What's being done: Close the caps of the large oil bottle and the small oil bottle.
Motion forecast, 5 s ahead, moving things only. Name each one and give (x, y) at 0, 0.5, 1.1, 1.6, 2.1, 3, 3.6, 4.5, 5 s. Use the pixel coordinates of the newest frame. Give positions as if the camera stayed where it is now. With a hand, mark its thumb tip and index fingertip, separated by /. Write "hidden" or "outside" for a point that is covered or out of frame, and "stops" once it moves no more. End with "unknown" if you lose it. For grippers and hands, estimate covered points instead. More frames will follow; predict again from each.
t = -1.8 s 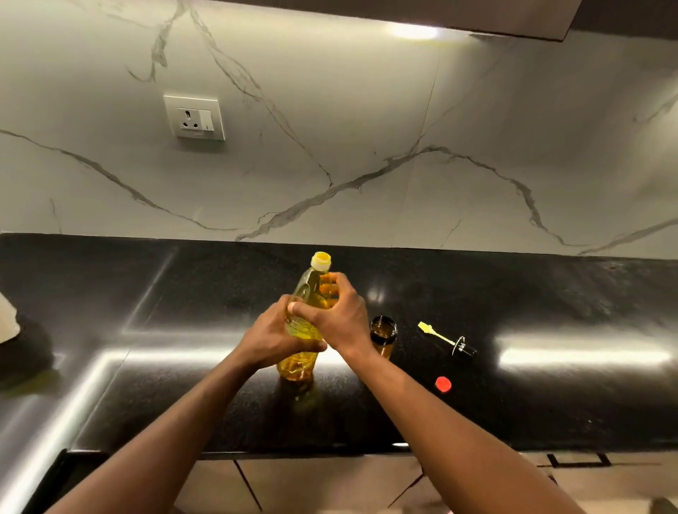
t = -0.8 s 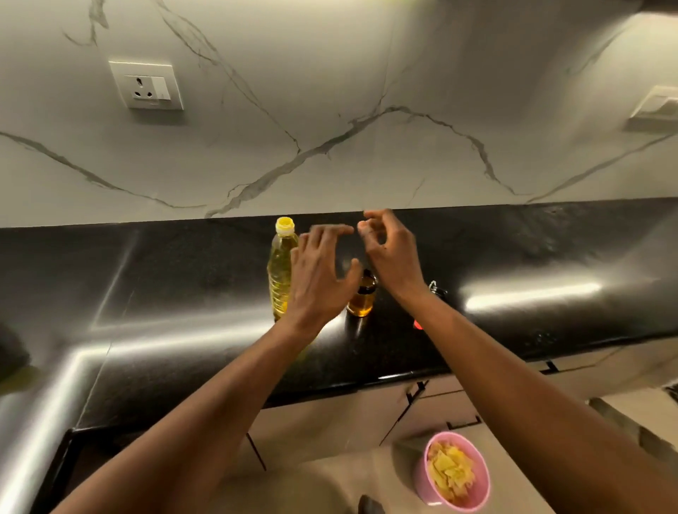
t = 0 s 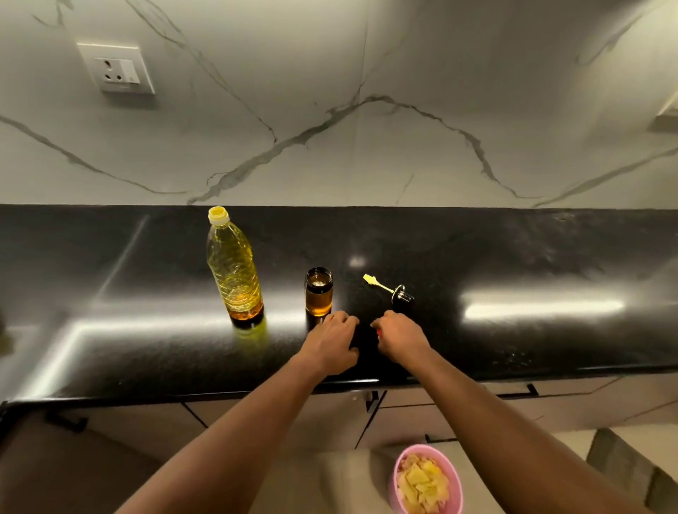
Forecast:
red bottle cap: (378, 333) (318, 243) (221, 208) (214, 208) (215, 210) stops
black lid with yellow oil brush: (394, 293) (394, 293) (394, 293) (394, 293) (394, 293) (394, 290) (375, 251) (315, 279) (312, 279)
left hand: (358, 348)/(359, 317) (295, 271)/(294, 255) (238, 231)/(217, 217) (235, 231)/(218, 225) (258, 214)/(235, 186) (378, 332)/(374, 290) (327, 303)/(308, 278) (333, 290)/(302, 265) (331, 288)/(310, 271)
right hand: (380, 339)/(372, 322) (305, 251)/(306, 237) (218, 213)/(219, 205) (201, 215)/(226, 211) (258, 195)/(277, 210) (397, 297)/(405, 292) (387, 251)/(385, 244) (319, 281)/(309, 266) (314, 272)/(313, 265)

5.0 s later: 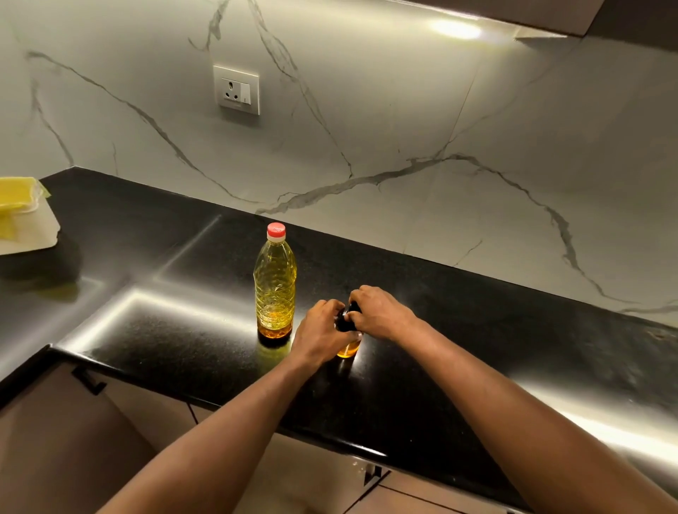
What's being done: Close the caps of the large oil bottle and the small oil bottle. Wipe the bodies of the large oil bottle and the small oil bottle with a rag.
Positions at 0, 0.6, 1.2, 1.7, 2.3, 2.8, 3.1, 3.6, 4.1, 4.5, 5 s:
yellow rag: (6, 225) (6, 225) (6, 225) (6, 225) (22, 238) (15, 190) (70, 199) (172, 273) (272, 292) (324, 231) (292, 248)
left hand: (363, 335)/(346, 310) (337, 254)/(325, 208) (118, 186)/(78, 125) outside outside outside (12, 176)/(13, 170) (94, 247)/(135, 244) (227, 274)/(245, 262) (266, 253)/(251, 231) (281, 242)/(277, 236)
right hand: (349, 313)/(351, 306) (344, 245)/(348, 224) (131, 176)/(140, 119) (10, 185)/(12, 151) outside outside (10, 158)/outside (125, 281)/(118, 262) (223, 266)/(243, 265) (304, 213)/(304, 197) (281, 263)/(276, 231)

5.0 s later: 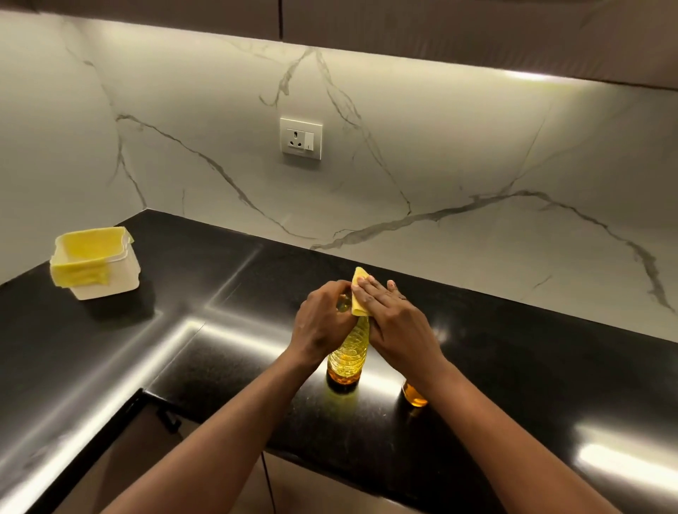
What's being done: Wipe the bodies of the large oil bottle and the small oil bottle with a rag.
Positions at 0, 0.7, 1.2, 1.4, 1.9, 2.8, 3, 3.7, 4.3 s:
yellow rag: (360, 291) (381, 304) (375, 322) (379, 306) (382, 321) (381, 328) (383, 323) (386, 306) (389, 301)
left hand: (367, 297)/(358, 288) (369, 295)/(364, 287) (365, 297)/(363, 288) (366, 297)/(370, 291) (366, 301)/(370, 290) (372, 307)/(373, 298) (372, 307)/(374, 292) (370, 306)/(380, 296) (372, 305)/(378, 300)
right hand: (364, 316)/(359, 284) (388, 309)/(381, 282) (375, 316)/(359, 322) (372, 309)/(368, 295) (379, 311)/(362, 318) (376, 330)/(370, 319) (382, 315)/(365, 320) (388, 300)/(366, 311) (385, 298)/(368, 290)

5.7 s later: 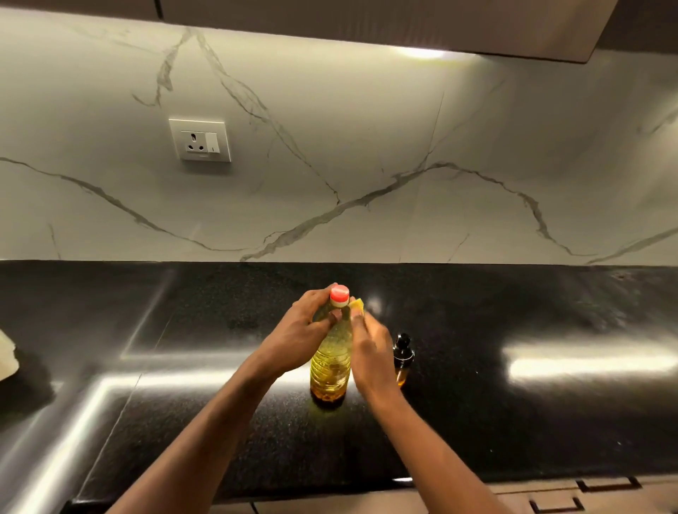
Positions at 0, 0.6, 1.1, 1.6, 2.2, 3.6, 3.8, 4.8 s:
yellow rag: (357, 306) (352, 300) (351, 318) (348, 328) (352, 327) (351, 317) (353, 318) (345, 332)
left hand: (337, 310)/(344, 288) (341, 312)/(345, 297) (341, 312)/(345, 300) (339, 311)/(340, 288) (337, 315)/(341, 297) (344, 313)/(340, 295) (341, 312)/(340, 295) (331, 304)/(329, 305)
right hand: (355, 306)/(335, 306) (350, 298)/(335, 296) (355, 302)/(334, 300) (353, 317)/(333, 311) (352, 317)/(331, 312) (354, 319)/(343, 310) (339, 339)/(347, 314) (354, 329)/(337, 331)

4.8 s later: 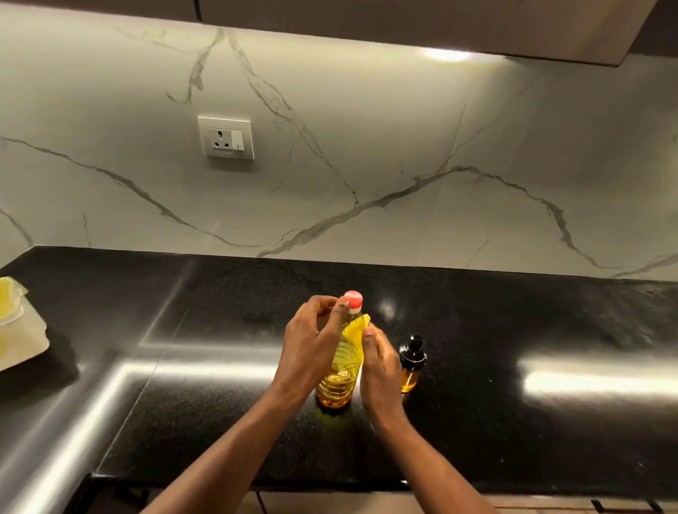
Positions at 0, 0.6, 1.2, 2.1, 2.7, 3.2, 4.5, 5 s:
large clear plastic oil bottle: (343, 354) (345, 352) (342, 349) (340, 340) (341, 336) (344, 335) (338, 341) (339, 340)
red bottle cap: (353, 300) (353, 299) (345, 294) (343, 285) (349, 283) (351, 282) (345, 288) (344, 286)
yellow rag: (358, 330) (370, 324) (366, 342) (360, 314) (361, 316) (362, 325) (358, 348) (359, 332)
left hand: (346, 300)/(344, 302) (365, 318)/(362, 293) (357, 308)/(354, 295) (352, 302)/(350, 281) (353, 302)/(355, 283) (359, 297)/(358, 290) (359, 299)/(352, 294) (358, 299)/(350, 293)
right hand: (368, 327)/(350, 328) (375, 310)/(367, 307) (373, 329)/(365, 321) (358, 319)/(356, 304) (371, 301)/(353, 298) (365, 311)/(349, 306) (357, 340)/(343, 345) (358, 333)/(357, 324)

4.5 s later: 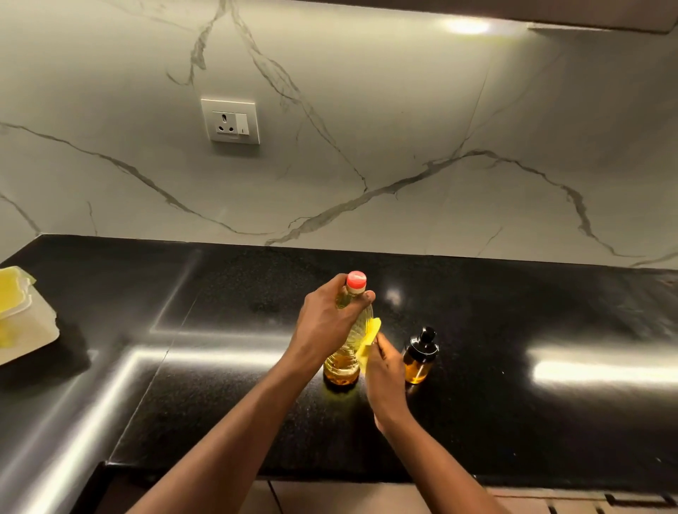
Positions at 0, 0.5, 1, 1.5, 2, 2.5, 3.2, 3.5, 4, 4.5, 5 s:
large clear plastic oil bottle: (349, 334) (349, 333) (349, 332) (343, 325) (328, 302) (330, 294) (325, 296) (341, 301) (334, 302) (340, 311) (333, 297)
red bottle cap: (356, 280) (354, 277) (354, 278) (339, 273) (300, 249) (301, 240) (290, 236) (300, 232) (300, 234) (300, 230) (286, 231)
yellow rag: (369, 340) (370, 324) (369, 330) (367, 325) (350, 317) (360, 322) (358, 317) (364, 319) (361, 301) (361, 354) (373, 366)
left hand: (370, 291)/(363, 285) (370, 291)/(361, 285) (373, 310)/(357, 287) (370, 328)/(338, 302) (355, 301)/(320, 282) (356, 294)/(323, 275) (350, 293)/(319, 273) (362, 292)/(330, 270) (358, 297)/(328, 274) (358, 299)/(331, 278) (354, 293)/(319, 268)
right hand: (368, 332)/(353, 337) (369, 325)/(368, 316) (368, 324)/(365, 314) (360, 345)/(363, 322) (349, 330)/(357, 305) (350, 349)/(366, 314) (358, 326)/(361, 305) (380, 273)/(352, 320) (373, 299)/(349, 290) (398, 315)/(352, 346) (403, 347)/(365, 359)

